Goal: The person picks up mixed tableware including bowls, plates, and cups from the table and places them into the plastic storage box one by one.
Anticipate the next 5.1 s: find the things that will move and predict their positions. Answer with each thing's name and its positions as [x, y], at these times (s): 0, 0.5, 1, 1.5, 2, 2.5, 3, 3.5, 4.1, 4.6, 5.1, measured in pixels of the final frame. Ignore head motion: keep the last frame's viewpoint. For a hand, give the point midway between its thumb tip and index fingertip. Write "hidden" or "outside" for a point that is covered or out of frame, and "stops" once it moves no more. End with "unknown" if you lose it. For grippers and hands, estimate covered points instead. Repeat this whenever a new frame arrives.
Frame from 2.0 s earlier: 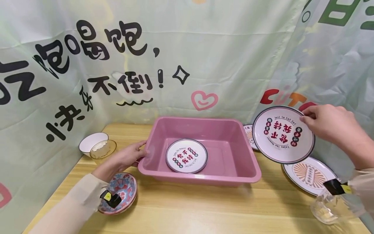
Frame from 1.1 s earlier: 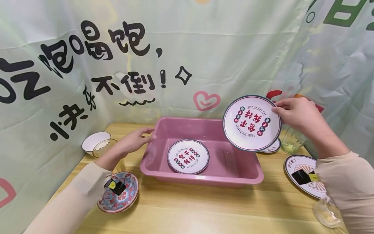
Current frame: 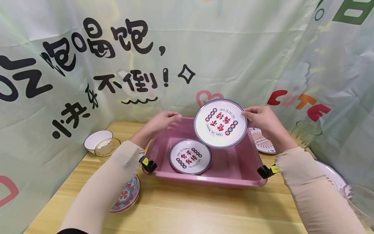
white plate with red Chinese characters: [221, 124] [208, 125] [197, 131] [194, 138] [193, 143] [192, 148] [191, 152] [191, 154] stops
left hand: [184, 117] [187, 115] [182, 121] [181, 126] [180, 130] [179, 136] [177, 140] [175, 143] [173, 143] [174, 144] [177, 139]
right hand: [245, 113] [231, 116] [218, 125] [215, 134] [213, 140] [213, 146] [213, 148] [213, 150] stops

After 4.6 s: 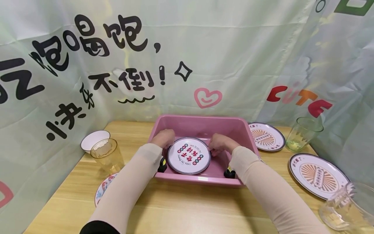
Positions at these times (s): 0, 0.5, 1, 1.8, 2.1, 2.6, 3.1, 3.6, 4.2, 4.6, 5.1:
left hand: [172, 143] [175, 138] [179, 129] [160, 125] [160, 133] stops

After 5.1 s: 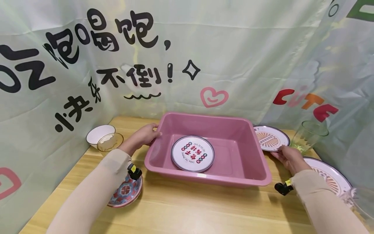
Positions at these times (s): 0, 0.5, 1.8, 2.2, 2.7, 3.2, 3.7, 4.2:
white plate with orange sunburst: [269, 138] [270, 138] [278, 119] [281, 110] [268, 103] [255, 102] [241, 108] [227, 112]
left hand: [164, 130] [163, 130] [163, 130] [163, 131] [163, 130] [165, 130] [164, 129] [168, 119]
right hand: [282, 149] [283, 145] [298, 127] [302, 119] [291, 111] [277, 109] [265, 110] [252, 112]

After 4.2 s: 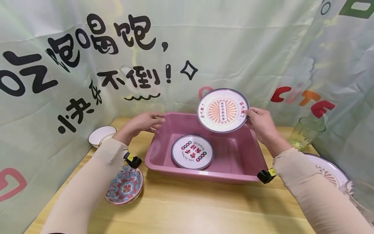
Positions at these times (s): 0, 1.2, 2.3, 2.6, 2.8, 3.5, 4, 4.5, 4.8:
white plate with orange sunburst: [223, 110] [204, 121] [196, 134] [196, 137] [195, 139] [194, 144] [193, 147] stops
left hand: [168, 119] [187, 113] [182, 126] [182, 128] [181, 131] [178, 136] [176, 140] stops
right hand: [248, 110] [227, 117] [216, 130] [216, 134] [215, 136] [214, 143] [214, 146] stops

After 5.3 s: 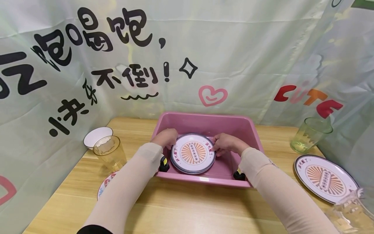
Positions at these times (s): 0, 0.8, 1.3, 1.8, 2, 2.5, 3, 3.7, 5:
left hand: [175, 144] [176, 142] [183, 140] [186, 127] [184, 126] [174, 124] [161, 128] [160, 140] [160, 140]
right hand: [216, 149] [215, 148] [214, 148] [217, 142] [218, 137] [228, 126] [252, 126] [279, 148] [302, 177]

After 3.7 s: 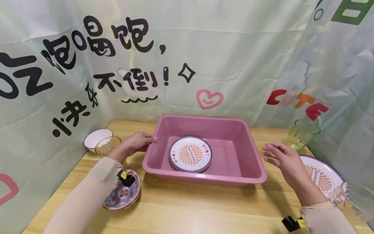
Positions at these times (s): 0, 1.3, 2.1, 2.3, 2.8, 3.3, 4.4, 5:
white plate with orange sunburst: [317, 177] [315, 177] [314, 176] [306, 176] [293, 172] [295, 166] [280, 139] [253, 136]
left hand: [160, 141] [160, 141] [159, 141] [159, 141] [159, 142] [159, 141] [165, 128] [191, 128]
right hand: [271, 146] [293, 174] [301, 184] [297, 184] [289, 186] [298, 177] [296, 153] [274, 148]

